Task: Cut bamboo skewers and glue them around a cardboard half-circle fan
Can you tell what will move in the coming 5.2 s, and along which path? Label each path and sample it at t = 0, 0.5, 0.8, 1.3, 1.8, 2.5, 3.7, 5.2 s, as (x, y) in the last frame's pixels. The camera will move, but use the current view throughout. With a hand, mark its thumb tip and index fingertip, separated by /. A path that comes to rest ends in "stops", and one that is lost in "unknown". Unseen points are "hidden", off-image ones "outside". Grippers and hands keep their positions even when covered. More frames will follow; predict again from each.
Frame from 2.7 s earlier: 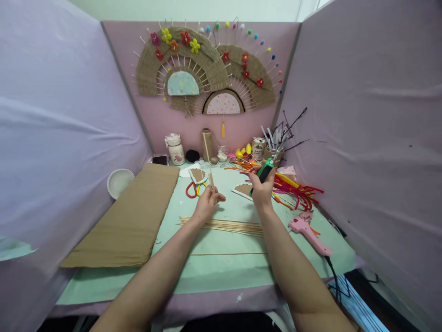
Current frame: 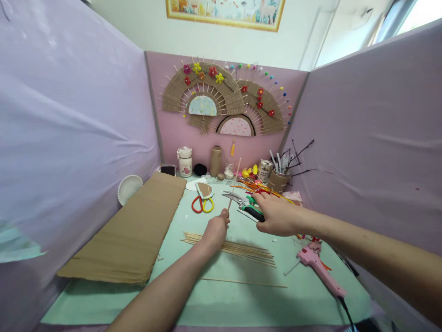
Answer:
green and black pruning shears: (247, 205) (246, 204) (250, 196) (247, 193) (255, 195) (275, 193) (279, 194) (267, 195)
bunch of cut bamboo skewers: (229, 208) (229, 208) (228, 208) (227, 207) (228, 200) (230, 227) (204, 190) (221, 198)
right hand: (260, 224)/(251, 204) (262, 223)/(256, 210) (257, 210)/(256, 202) (241, 202)/(240, 192) (246, 204)/(249, 194) (263, 197)/(268, 192) (266, 195)/(271, 190) (254, 201)/(261, 193)

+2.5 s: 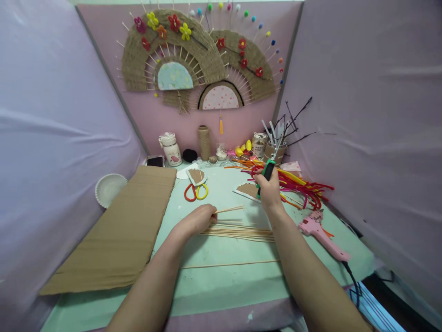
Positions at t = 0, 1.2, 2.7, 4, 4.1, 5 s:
green and black pruning shears: (269, 169) (273, 169) (259, 173) (255, 175) stops
bunch of cut bamboo skewers: (224, 211) (188, 179) (209, 184) (210, 194) (212, 194) (208, 193)
left hand: (211, 220)/(212, 224) (199, 180)/(200, 184) (216, 190)/(221, 191) (221, 199)/(221, 201) (222, 199)/(222, 201) (217, 192)/(216, 202)
right hand: (256, 175)/(261, 168) (258, 173)/(264, 166) (245, 181)/(252, 172) (242, 183)/(248, 172) (242, 184)/(248, 171) (241, 185)/(248, 175)

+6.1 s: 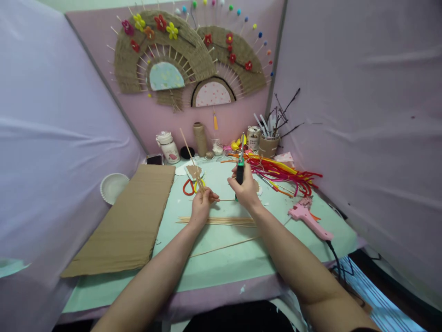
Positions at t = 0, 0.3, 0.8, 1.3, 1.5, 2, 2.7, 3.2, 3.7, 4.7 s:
green and black pruning shears: (240, 168) (232, 171) (231, 175) (232, 180) (230, 181) (227, 182) (229, 169) (244, 165) (257, 164) (256, 166)
bunch of cut bamboo skewers: (201, 187) (202, 186) (200, 185) (206, 189) (205, 190) (206, 190) (207, 190) (207, 189) (221, 196) (189, 181)
thin bamboo skewer: (222, 200) (222, 200) (222, 200) (222, 200) (222, 200) (222, 200) (222, 200) (222, 200) (220, 204) (185, 173)
left hand: (210, 188)/(210, 191) (210, 188)/(211, 193) (208, 189)/(212, 194) (212, 195)/(216, 201) (211, 194)/(216, 201) (212, 195)/(217, 202) (213, 195)/(217, 202) (214, 193)/(216, 200) (213, 200)/(215, 204) (201, 183)/(203, 185)
right hand: (230, 178)/(236, 167) (228, 185)/(227, 166) (244, 189)/(227, 171) (248, 192)/(229, 174) (245, 192)/(227, 175) (243, 194)/(226, 179) (239, 181)/(235, 173) (234, 170)/(237, 161) (246, 167)/(250, 160) (244, 169)/(250, 158)

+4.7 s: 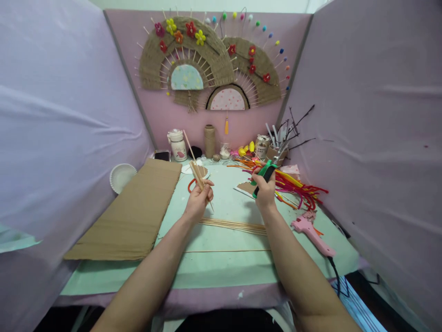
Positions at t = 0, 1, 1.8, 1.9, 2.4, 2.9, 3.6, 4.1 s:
green and black pruning shears: (266, 173) (255, 173) (230, 181) (230, 181) (241, 179) (246, 188) (235, 188) (234, 188)
bunch of cut bamboo skewers: (199, 179) (214, 186) (217, 190) (217, 190) (216, 191) (213, 189) (215, 191) (215, 192)
thin bamboo skewer: (198, 171) (217, 167) (221, 168) (221, 168) (221, 169) (215, 169) (219, 171) (220, 171)
left hand: (211, 182)/(212, 185) (222, 194)/(224, 198) (225, 194)/(227, 201) (225, 195)/(226, 201) (223, 194)/(222, 204) (221, 193)/(221, 204) (220, 194)/(220, 206) (222, 194)/(221, 207)
right hand: (254, 174)/(261, 165) (243, 180)/(248, 169) (224, 199)/(222, 179) (224, 199)/(222, 179) (232, 193)/(233, 174) (258, 207)/(248, 190) (247, 205)/(241, 188) (245, 204)/(239, 188)

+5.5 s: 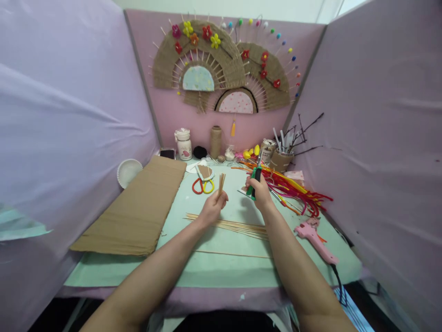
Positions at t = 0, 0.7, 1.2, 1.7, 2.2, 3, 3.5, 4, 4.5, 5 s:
green and black pruning shears: (256, 175) (267, 174) (278, 176) (276, 177) (272, 178) (245, 181) (241, 183) (242, 182) (247, 181) (252, 184)
bunch of cut bamboo skewers: (221, 186) (232, 213) (220, 190) (189, 172) (210, 182) (226, 189) (226, 193) stops
left hand: (227, 194)/(226, 203) (217, 219)/(218, 221) (210, 199)/(210, 203) (204, 176)/(203, 179) (220, 188)/(219, 194) (228, 197)/(231, 201) (233, 202)/(231, 210) (230, 204)/(230, 207) stops
right hand: (248, 180)/(250, 175) (256, 178)/(260, 173) (265, 176)/(272, 171) (263, 177)/(269, 173) (259, 178)/(265, 172) (238, 191)/(237, 178) (234, 197)/(232, 182) (235, 196)/(234, 180) (238, 193)/(239, 178) (264, 200)/(250, 183)

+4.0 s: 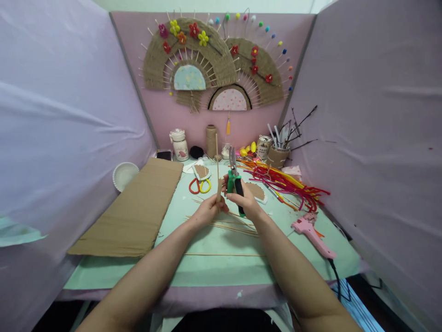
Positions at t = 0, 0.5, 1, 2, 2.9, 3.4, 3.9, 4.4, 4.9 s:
green and black pruning shears: (234, 180) (239, 178) (245, 181) (236, 185) (243, 162) (254, 172) (259, 172) (270, 170) (275, 171)
bunch of cut bamboo skewers: (220, 192) (218, 190) (218, 190) (218, 192) (218, 189) (207, 182) (226, 202) (218, 189) (215, 190)
left hand: (224, 202)/(225, 205) (223, 203)/(223, 205) (223, 202)/(223, 205) (223, 202)/(223, 206) (223, 203)/(223, 204) (214, 190)/(214, 193) (217, 207)/(218, 209) (210, 197)/(211, 200) (201, 196)/(206, 199)
right hand: (227, 194)/(226, 178) (230, 191)/(232, 175) (257, 197)/(243, 180) (251, 198)/(243, 187) (239, 175)/(239, 166) (242, 177)/(244, 171) (249, 174)/(253, 168) (257, 172)/(262, 161) (263, 170)/(269, 160)

